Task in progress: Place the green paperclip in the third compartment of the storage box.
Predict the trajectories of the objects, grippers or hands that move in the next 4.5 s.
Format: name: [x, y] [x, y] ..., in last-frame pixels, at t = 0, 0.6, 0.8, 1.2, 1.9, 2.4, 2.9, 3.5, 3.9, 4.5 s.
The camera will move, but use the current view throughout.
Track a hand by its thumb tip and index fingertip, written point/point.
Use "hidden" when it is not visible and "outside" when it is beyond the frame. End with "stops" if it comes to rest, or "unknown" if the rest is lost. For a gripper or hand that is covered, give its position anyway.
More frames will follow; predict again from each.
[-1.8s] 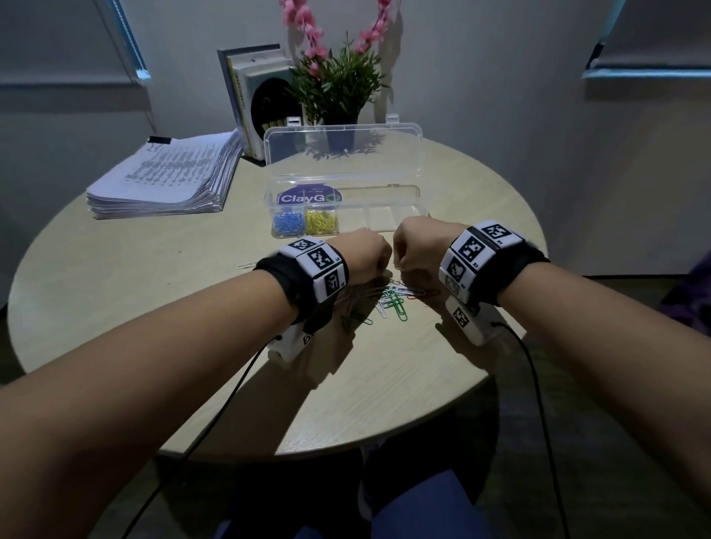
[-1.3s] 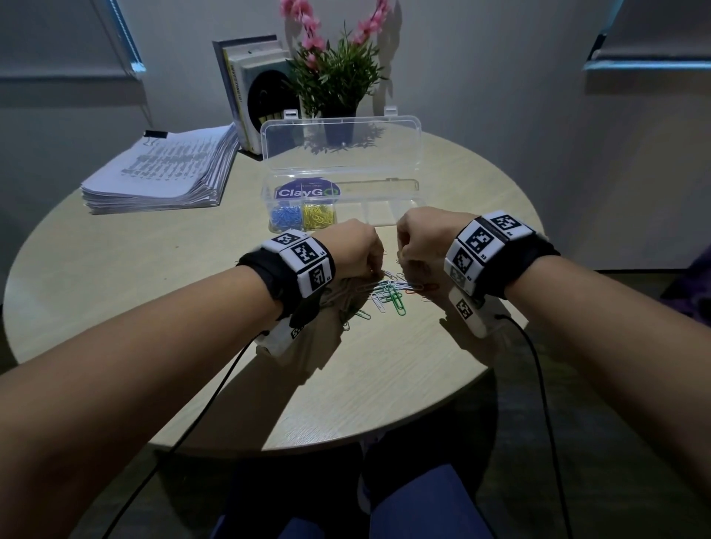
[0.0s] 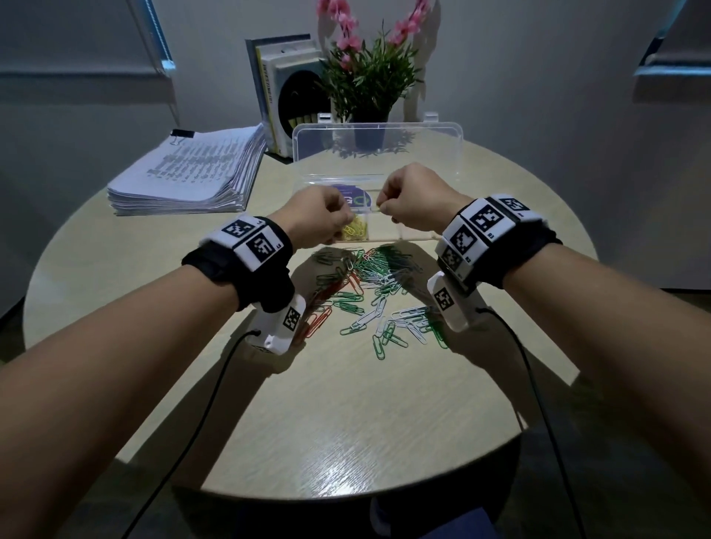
bunch of green paperclips: hidden hidden hidden hidden [340, 251] [322, 255] [320, 258] [323, 260] [333, 253] [323, 250]
left hand: [351, 210]/[349, 220] [340, 192]/[343, 198] [338, 190]/[339, 195] [322, 215]/[327, 223] [324, 224]/[353, 223] [318, 228]/[332, 228] [316, 228]/[329, 228] [319, 227]/[337, 230] [320, 229]/[347, 229] [312, 229]/[335, 227]
right hand: [386, 204]/[381, 208] [372, 186]/[368, 189] [385, 229]/[383, 227] [392, 259]/[394, 255] [362, 218]/[360, 224] [405, 255]/[395, 258] [383, 259]/[389, 255] [384, 246]/[383, 248] [346, 232]/[336, 226] [381, 251]/[386, 247]

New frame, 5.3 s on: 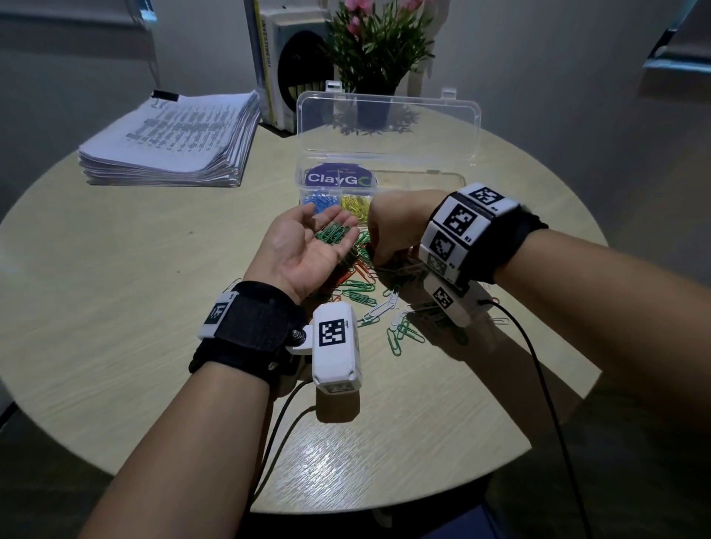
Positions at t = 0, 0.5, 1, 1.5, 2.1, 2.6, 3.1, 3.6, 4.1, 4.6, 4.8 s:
right hand: [370, 260]/[379, 244] [367, 249]/[381, 235] [372, 250]/[386, 247] [348, 207]/[343, 204] [395, 246]/[402, 240] [379, 237]/[379, 239] [380, 241]/[381, 240] [340, 208]/[342, 210] [390, 237]/[388, 239] [376, 256]/[379, 248] [373, 258]/[379, 254]

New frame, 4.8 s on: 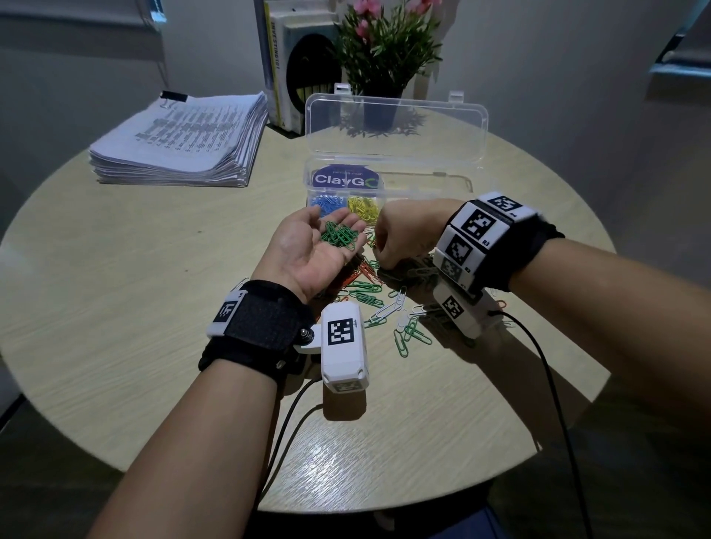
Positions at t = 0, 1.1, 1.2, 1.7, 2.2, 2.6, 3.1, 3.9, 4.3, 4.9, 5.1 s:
bunch of green paperclips: [339, 235] [331, 233] [328, 232] [326, 231] [329, 233] [334, 236] [314, 230] [318, 233] [319, 235] [328, 239] [331, 238]
left hand: [324, 209]/[355, 211] [316, 208]/[345, 207] [315, 207]/[342, 206] [310, 206]/[340, 206] [314, 206]/[344, 207] [318, 205]/[349, 203] [297, 203]/[328, 201] [301, 208]/[334, 208] [301, 209]/[335, 210] [313, 210]/[345, 214] [317, 213]/[348, 214]
right hand: [380, 260]/[386, 255] [377, 261]/[385, 249] [376, 261]/[383, 251] [385, 238]/[371, 235] [388, 230]/[389, 234] [338, 199]/[338, 208] [367, 239]/[362, 240] [365, 260]/[368, 253] [367, 264]/[373, 254] [371, 225]/[362, 213] [349, 210]/[343, 203]

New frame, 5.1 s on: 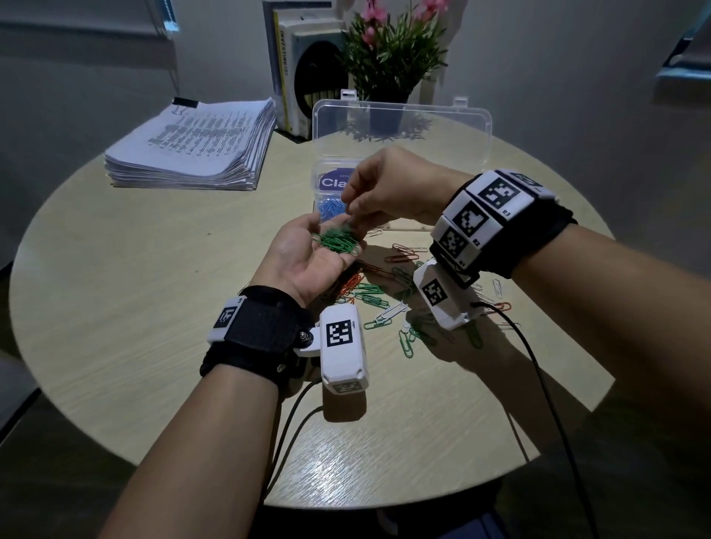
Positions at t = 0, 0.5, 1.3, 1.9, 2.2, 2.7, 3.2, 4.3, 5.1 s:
bunch of green paperclips: [338, 240] [336, 239] [333, 238] [330, 238] [335, 239] [321, 234] [327, 238] stops
left hand: [324, 216]/[354, 217] [321, 216]/[353, 215] [317, 212]/[352, 214] [317, 212]/[349, 213] [326, 214]/[355, 209] [305, 213]/[338, 211] [316, 213]/[345, 212] stops
right hand: [355, 213]/[349, 206] [391, 277]/[400, 262] [384, 267]/[385, 263] [375, 263]/[379, 261] [342, 216]/[343, 219] [376, 287]/[381, 274] [358, 232]/[356, 227] [398, 248]/[389, 247] [398, 264]/[396, 261]

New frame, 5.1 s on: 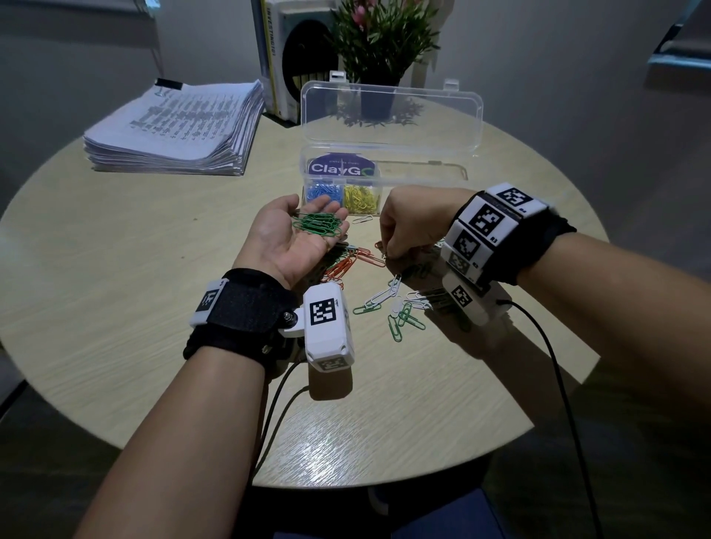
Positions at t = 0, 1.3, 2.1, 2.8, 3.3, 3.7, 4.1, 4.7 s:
bunch of green paperclips: [319, 223] [318, 223] [329, 229] [334, 225] stops
left hand: [304, 198]/[339, 196] [303, 197]/[339, 197] [324, 202]/[352, 200] [319, 200]/[354, 201] [320, 201]/[354, 203] stops
right hand: [387, 250]/[386, 246] [399, 252]/[392, 246] [342, 198]/[329, 195] [431, 225]/[417, 228] [425, 222]/[434, 222] [432, 241]/[437, 235] [431, 242]/[436, 234] [435, 217]/[433, 228]

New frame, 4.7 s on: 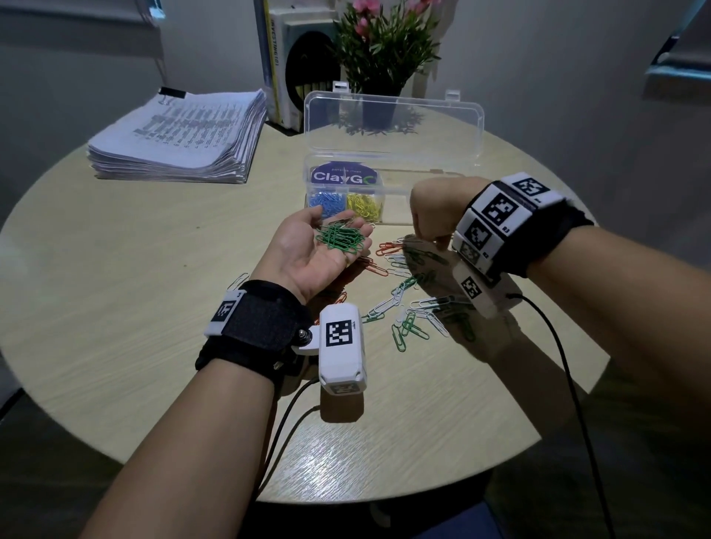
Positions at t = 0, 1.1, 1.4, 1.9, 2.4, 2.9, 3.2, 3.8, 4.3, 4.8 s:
bunch of green paperclips: [340, 237] [346, 239] [344, 240] [344, 238] [345, 240] [344, 239] [343, 239] [353, 243] [346, 241] [345, 235]
white paperclip: hidden hidden [342, 229] [341, 231] [339, 232] [338, 230] [336, 230] [348, 233] [370, 213] [392, 194]
green paperclip: hidden hidden hidden [413, 256] [413, 256] [409, 249] [406, 245] [357, 211] hidden hidden
left hand: [327, 210]/[362, 215] [332, 211]/[363, 217] [333, 212]/[364, 212] [334, 214]/[366, 214] [333, 213]/[368, 216] [332, 212]/[367, 215] [329, 212]/[364, 216] [340, 212]/[376, 218] [341, 208]/[374, 207] [333, 214]/[363, 212]
right hand: [438, 226]/[436, 237] [389, 219]/[378, 214] [367, 210]/[362, 203] [455, 222]/[461, 231] [430, 248]/[439, 245] [409, 253]/[417, 244] [416, 241]/[417, 238] [360, 217]/[353, 211] [347, 230]/[343, 224] [394, 202]/[388, 200]

